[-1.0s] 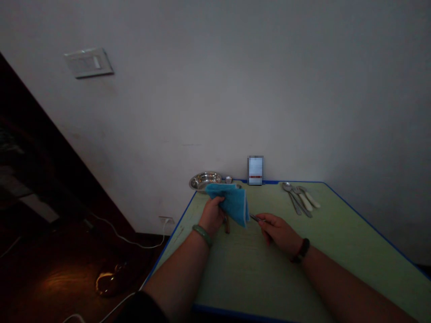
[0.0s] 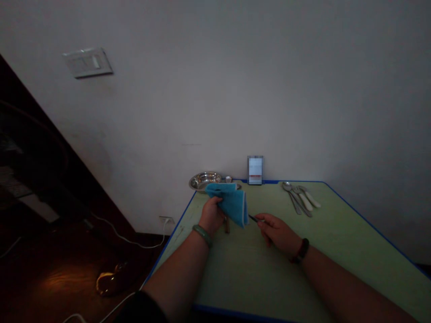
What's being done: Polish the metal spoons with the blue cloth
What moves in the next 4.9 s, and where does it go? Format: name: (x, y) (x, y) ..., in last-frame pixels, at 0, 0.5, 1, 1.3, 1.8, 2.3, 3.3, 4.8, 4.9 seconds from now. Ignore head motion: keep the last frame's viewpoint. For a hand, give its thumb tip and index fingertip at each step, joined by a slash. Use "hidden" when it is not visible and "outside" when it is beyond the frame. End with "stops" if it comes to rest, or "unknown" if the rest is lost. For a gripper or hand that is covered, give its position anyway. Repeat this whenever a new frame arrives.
left hand: (224, 199)/(225, 193) (229, 197)/(227, 191) (226, 195)/(226, 190) (226, 200)/(224, 193) (225, 201)/(221, 193) (228, 196)/(224, 190) (221, 190)/(223, 188) (220, 192)/(223, 189) (220, 194)/(223, 190)

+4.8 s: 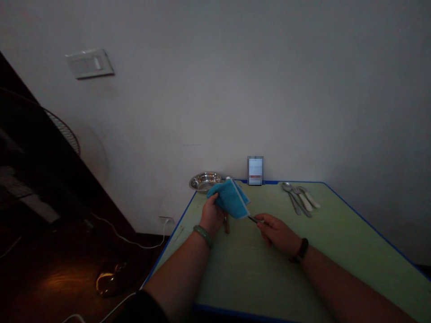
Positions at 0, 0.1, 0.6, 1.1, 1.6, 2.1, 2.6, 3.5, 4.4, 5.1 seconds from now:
left hand: (220, 193)/(223, 189) (220, 194)/(223, 190) (228, 199)/(225, 193) (224, 192)/(223, 189) (222, 195)/(224, 191) (229, 198)/(226, 192) (223, 191)/(225, 189) (228, 199)/(226, 194) (220, 191)/(219, 188) (229, 195)/(229, 191)

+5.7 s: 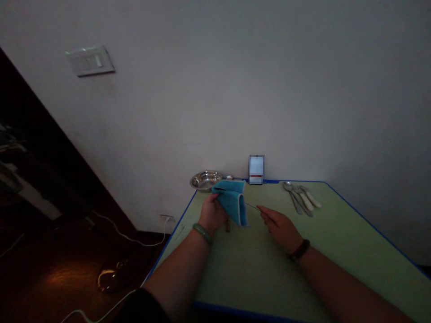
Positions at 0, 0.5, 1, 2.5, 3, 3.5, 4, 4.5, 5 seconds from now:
blue cloth: (231, 201) (223, 203) hidden (221, 204) (222, 204) (229, 203) (232, 199) (229, 195) (229, 193)
long-handled metal spoon: (250, 205) (240, 205) (239, 207) (240, 206) (240, 206) (242, 203) (250, 215) stops
right hand: (263, 214)/(256, 207) (258, 221)/(252, 212) (259, 220)/(253, 217) (262, 219)/(257, 216) (260, 220)/(256, 216) (261, 219)/(258, 218) (257, 223)/(254, 222) stops

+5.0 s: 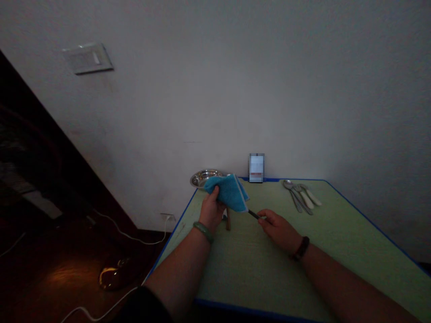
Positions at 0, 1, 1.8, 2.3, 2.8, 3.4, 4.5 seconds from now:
long-handled metal spoon: (251, 213) (247, 211) (252, 210) (245, 206) (247, 209) (251, 212) (246, 206)
left hand: (219, 187)/(221, 185) (228, 193)/(223, 187) (222, 189)/(223, 187) (223, 195)/(222, 190) (228, 194)/(224, 187) (221, 187)/(224, 185) (225, 196)/(224, 190)

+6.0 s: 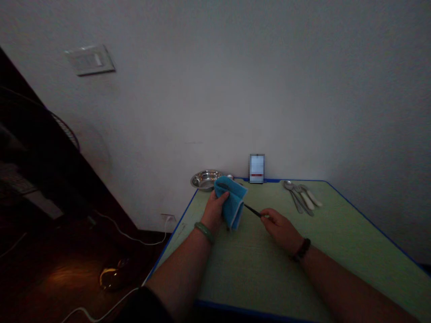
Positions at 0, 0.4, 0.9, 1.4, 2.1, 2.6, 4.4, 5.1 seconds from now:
blue cloth: (232, 200) (231, 201) (231, 200) (231, 201) (229, 202) (231, 201) hidden (221, 201)
long-handled metal spoon: (246, 205) (244, 203) (244, 204) (244, 204) (246, 202) (254, 198) (231, 202) (230, 204)
right hand: (262, 218)/(259, 217) (263, 217)/(260, 217) (262, 217)/(259, 217) (262, 218)/(259, 217) (268, 212)/(266, 213) (278, 201)/(277, 204) (244, 217)/(246, 226) (246, 218)/(246, 225)

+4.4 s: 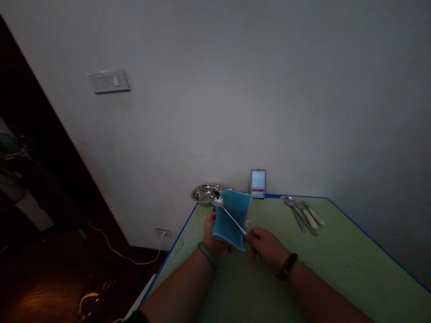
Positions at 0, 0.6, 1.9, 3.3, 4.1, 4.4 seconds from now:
blue cloth: hidden (223, 216) (237, 224) hidden (229, 218) (231, 220)
long-handled metal spoon: (232, 218) (232, 219) (235, 214) (238, 211) (233, 211) (234, 213)
right hand: (246, 235)/(248, 245) (248, 235)/(248, 244) (251, 228)/(254, 234) (252, 231)/(251, 237) (249, 231)/(246, 237) (249, 234)/(250, 242)

